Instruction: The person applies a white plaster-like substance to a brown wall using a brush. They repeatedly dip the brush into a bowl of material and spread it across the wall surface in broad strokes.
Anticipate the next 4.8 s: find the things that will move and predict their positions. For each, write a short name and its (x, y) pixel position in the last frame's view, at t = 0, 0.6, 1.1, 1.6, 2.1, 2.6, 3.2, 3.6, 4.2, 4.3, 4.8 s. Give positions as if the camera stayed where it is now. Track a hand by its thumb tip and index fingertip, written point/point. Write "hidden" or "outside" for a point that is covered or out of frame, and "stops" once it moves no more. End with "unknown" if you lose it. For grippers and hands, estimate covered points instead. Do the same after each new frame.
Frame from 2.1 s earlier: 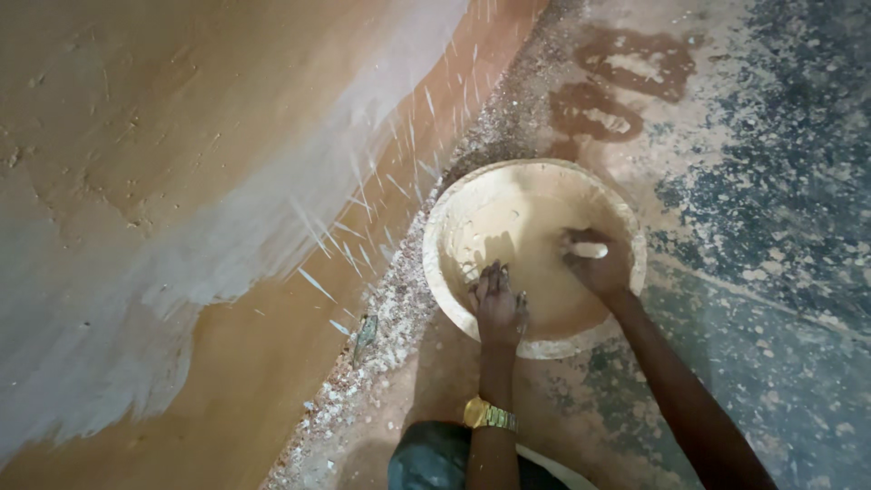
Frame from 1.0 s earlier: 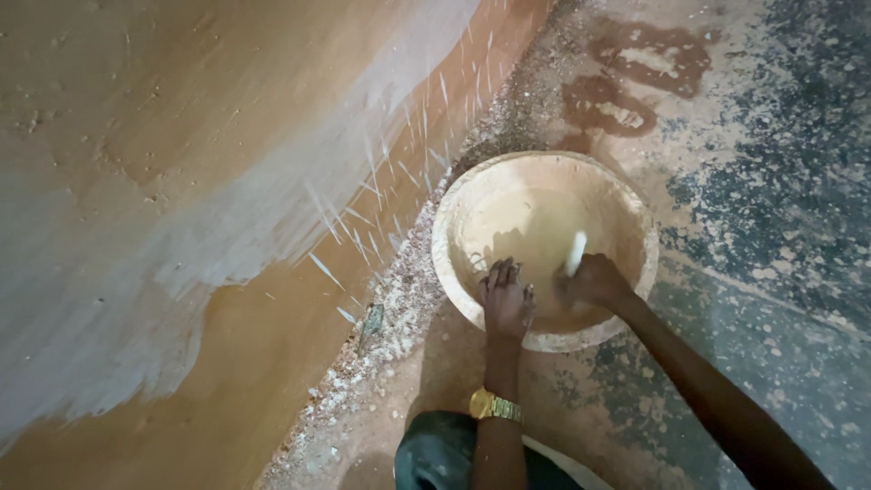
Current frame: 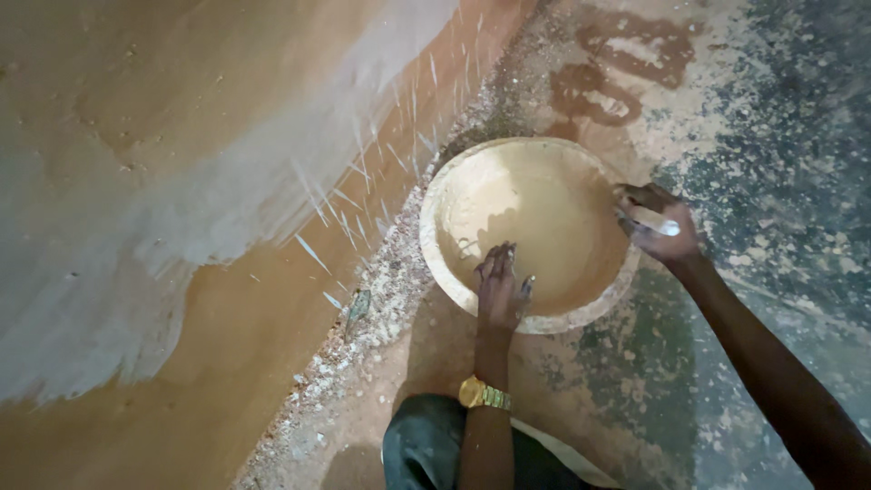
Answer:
white-handled paintbrush: (640, 214) (634, 208) (622, 194) (590, 197) (610, 182) (629, 176) (265, 182) outside (74, 280) (112, 250) outside
left hand: (531, 278)/(511, 243) (526, 278)/(510, 245) (517, 282)/(511, 247) (512, 287)/(511, 250) (509, 284)/(509, 249) (443, 266)/(404, 218) outside outside outside outside outside
right hand: (620, 213)/(621, 202) (626, 211)/(625, 200) (618, 208)/(613, 193) (600, 205)/(594, 194) (600, 195)/(598, 173) (606, 167)/(603, 150) (336, 215)/(330, 191) (234, 315)/(225, 290) (107, 331)/(93, 302) (90, 329)/(75, 299) outside

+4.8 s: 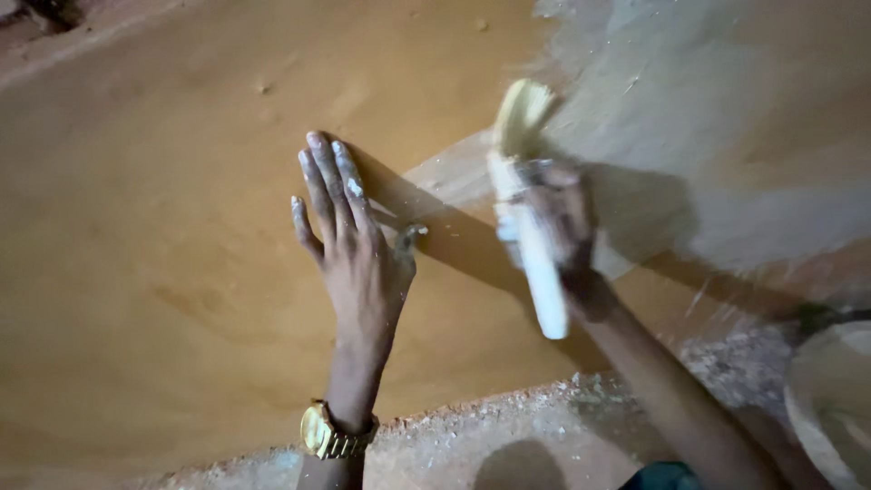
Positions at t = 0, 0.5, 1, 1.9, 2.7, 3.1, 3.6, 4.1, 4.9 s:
white-handled paintbrush: (520, 201) (492, 228) (677, 201) (676, 230) (563, 243) (649, 234) (533, 282) (638, 237) (655, 228)
left hand: (416, 225)/(336, 149) (431, 280)/(357, 220) (428, 286)/(373, 227) (440, 292)/(390, 238) (440, 294)/(393, 238) (440, 297)/(396, 238) (441, 316)/(403, 246) (450, 296)/(408, 241) (446, 310)/(413, 249)
right hand: (576, 201)/(582, 178) (502, 243)/(503, 219) (658, 225)/(672, 204) (652, 245)/(666, 225) (532, 256)/(543, 228) (609, 240)/(632, 217) (559, 257)/(576, 230) (624, 242)/(656, 222) (641, 229)/(673, 207)

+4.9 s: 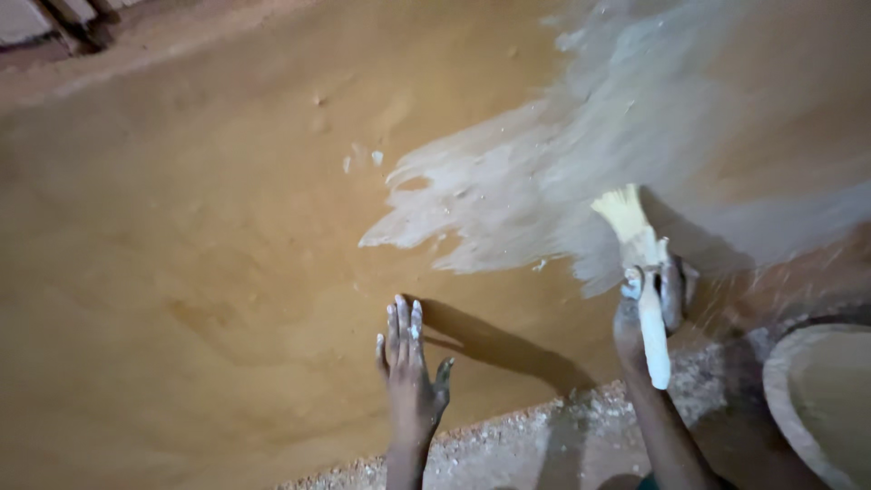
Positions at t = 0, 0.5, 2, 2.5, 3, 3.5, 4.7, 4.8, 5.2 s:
white-handled paintbrush: (645, 276) (473, 342) (628, 267) (486, 321) (574, 295) (535, 303) (508, 346) (534, 339) (630, 294)
left hand: (448, 364)/(413, 307) (447, 362)/(411, 312) (431, 351)/(388, 295) (438, 353)/(393, 296) (453, 358)/(407, 280) (454, 342)/(407, 281) (446, 350)/(418, 300) (439, 347)/(407, 300) (439, 351)/(402, 303)
right hand: (632, 278)/(660, 256) (509, 291)/(525, 262) (608, 279)/(628, 257) (495, 312)/(497, 287) (579, 295)/(594, 274) (552, 298)/(559, 275) (511, 335)/(510, 319) (539, 317)/(534, 306) (621, 294)/(641, 276)

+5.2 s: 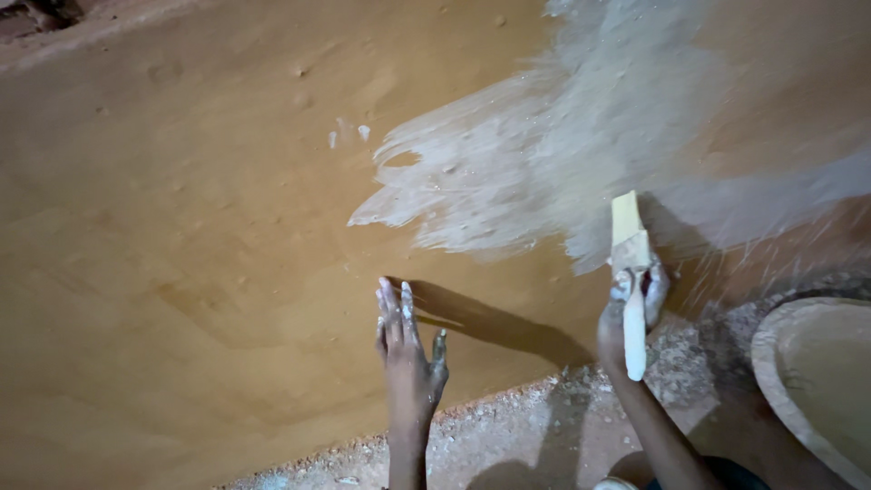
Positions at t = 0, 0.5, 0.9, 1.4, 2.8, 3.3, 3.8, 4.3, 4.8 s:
white-handled paintbrush: (633, 278) (564, 299) (530, 276) (650, 246) (502, 309) (634, 243) (536, 271) (639, 234) (489, 305)
left hand: (439, 335)/(402, 288) (526, 302)/(522, 281) (503, 277)/(501, 261) (443, 326)/(430, 301) (443, 336)/(402, 285) (441, 335)/(403, 285) (439, 332)/(398, 286) (437, 334)/(395, 285) (446, 331)/(389, 284)
right hand: (624, 278)/(644, 260) (558, 310)/(572, 287) (566, 312)/(551, 281) (647, 289)/(654, 261) (527, 334)/(523, 311) (653, 284)/(667, 271) (564, 320)/(561, 291) (639, 299)/(650, 273) (522, 356)/(518, 323)

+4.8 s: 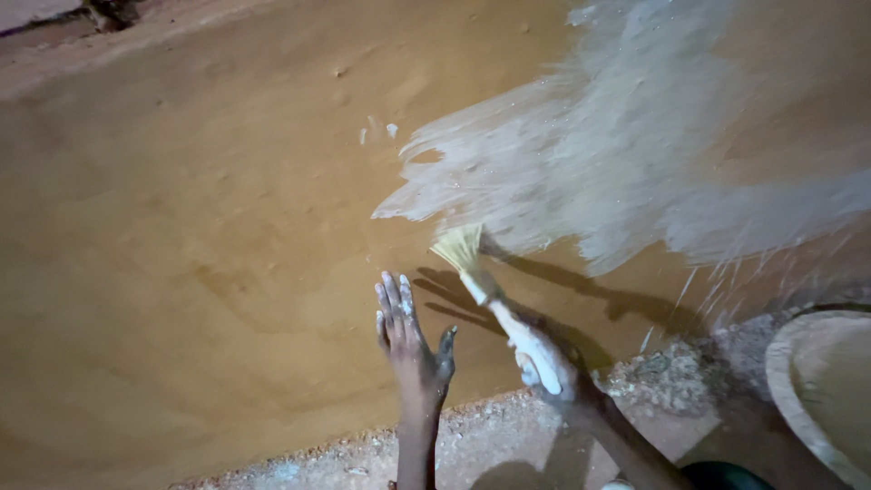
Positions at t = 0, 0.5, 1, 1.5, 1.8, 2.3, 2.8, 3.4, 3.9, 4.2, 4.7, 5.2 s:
white-handled paintbrush: (497, 306) (687, 237) (499, 307) (643, 239) (489, 307) (657, 237) (477, 324) (616, 240) (541, 270) (650, 242) (468, 309) (640, 246)
right hand: (529, 357)/(525, 324) (678, 299)/(687, 266) (548, 340)/(531, 317) (651, 295)/(644, 261) (528, 360)/(526, 318) (636, 298)/(664, 269) (505, 374)/(499, 337) (618, 298)/(618, 266) (569, 328)/(561, 308) (634, 309)/(655, 267) (505, 360)/(502, 328) (626, 305)/(644, 274)

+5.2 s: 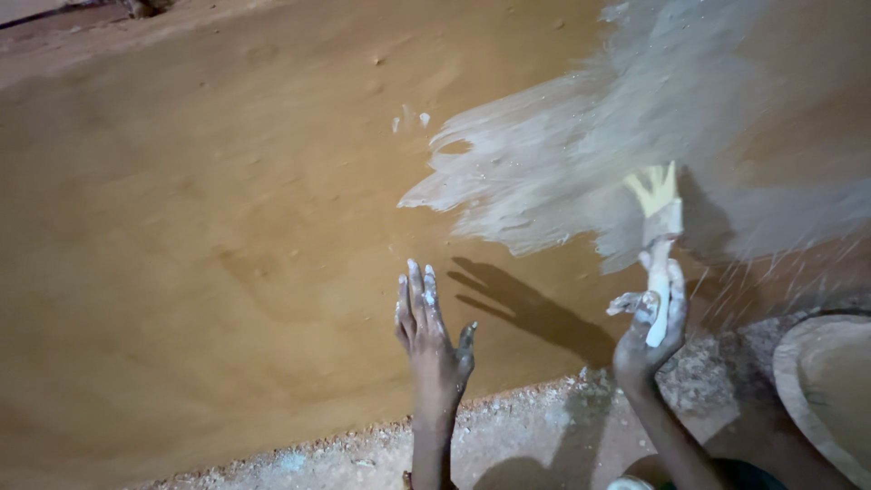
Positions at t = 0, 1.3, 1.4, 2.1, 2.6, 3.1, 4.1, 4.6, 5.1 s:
white-handled paintbrush: (661, 248) (492, 322) (504, 320) (496, 328) (651, 270) (483, 326) (511, 305) (589, 291) (505, 315)
left hand: (471, 326)/(425, 272) (473, 331)/(424, 271) (470, 332)/(421, 272) (471, 332)/(430, 278) (462, 327)/(415, 273) (445, 327)/(400, 277) stops
right hand: (645, 306)/(664, 276) (528, 360)/(531, 329) (528, 363)/(529, 331) (536, 368)/(534, 338) (640, 326)/(653, 296) (513, 364)/(516, 330) (528, 358)/(530, 328) (599, 339)/(601, 315) (513, 363)/(513, 339)

